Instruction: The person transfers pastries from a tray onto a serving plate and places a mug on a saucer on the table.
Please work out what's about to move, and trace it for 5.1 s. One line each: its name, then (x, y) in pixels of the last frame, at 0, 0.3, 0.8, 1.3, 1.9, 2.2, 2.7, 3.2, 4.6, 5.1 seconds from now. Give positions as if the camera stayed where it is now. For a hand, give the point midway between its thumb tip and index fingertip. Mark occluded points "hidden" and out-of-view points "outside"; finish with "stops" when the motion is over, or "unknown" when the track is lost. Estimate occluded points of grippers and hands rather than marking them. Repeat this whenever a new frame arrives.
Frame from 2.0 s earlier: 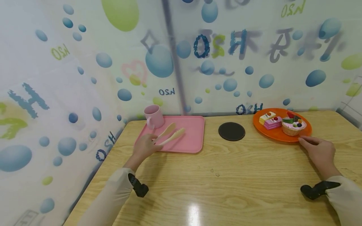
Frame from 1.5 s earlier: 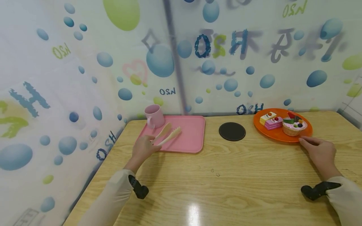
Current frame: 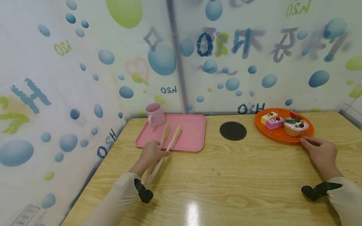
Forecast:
left hand: (163, 153) (163, 154) (162, 154) (160, 152) (149, 139) (145, 133) (140, 127) (141, 120) (145, 120) (149, 119)

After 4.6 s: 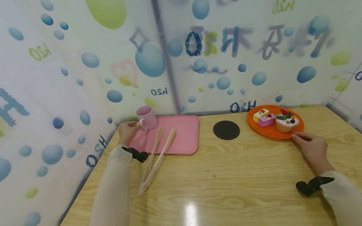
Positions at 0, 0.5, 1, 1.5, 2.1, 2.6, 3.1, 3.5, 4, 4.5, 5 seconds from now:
pink mug: (147, 117) (147, 117) (147, 117) (147, 117) (147, 118) (148, 117) (148, 116) (147, 114) (148, 111) (150, 111) (153, 108)
left hand: (136, 124) (139, 123) (139, 122) (140, 123) (139, 124) (139, 123) (139, 122) (138, 119) (139, 116) (140, 115) (142, 113)
right hand: (292, 134) (292, 134) (292, 134) (292, 134) (292, 134) (292, 134) (292, 133) (289, 132) (283, 129) (271, 126) (261, 128)

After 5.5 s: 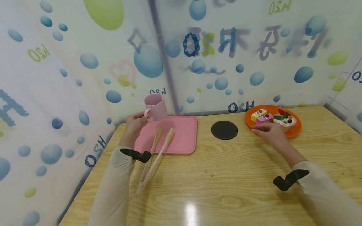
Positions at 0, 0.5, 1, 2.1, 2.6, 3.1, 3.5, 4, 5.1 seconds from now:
pink mug: (156, 107) (161, 106) (167, 104) (182, 108) (190, 108) (198, 111) (203, 114) (211, 116) (221, 118)
left hand: (144, 113) (149, 112) (154, 110) (169, 115) (176, 115) (185, 119) (190, 120) (197, 122) (207, 122)
right hand: (249, 128) (244, 129) (239, 130) (233, 133) stops

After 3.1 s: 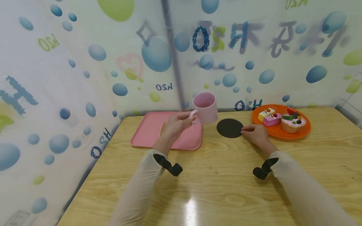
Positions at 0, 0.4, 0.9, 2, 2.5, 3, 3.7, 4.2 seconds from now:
pink mug: (205, 108) (211, 111) (218, 114) (228, 116) (230, 116) stops
left hand: (192, 115) (197, 117) (204, 119) (213, 119) (216, 119) stops

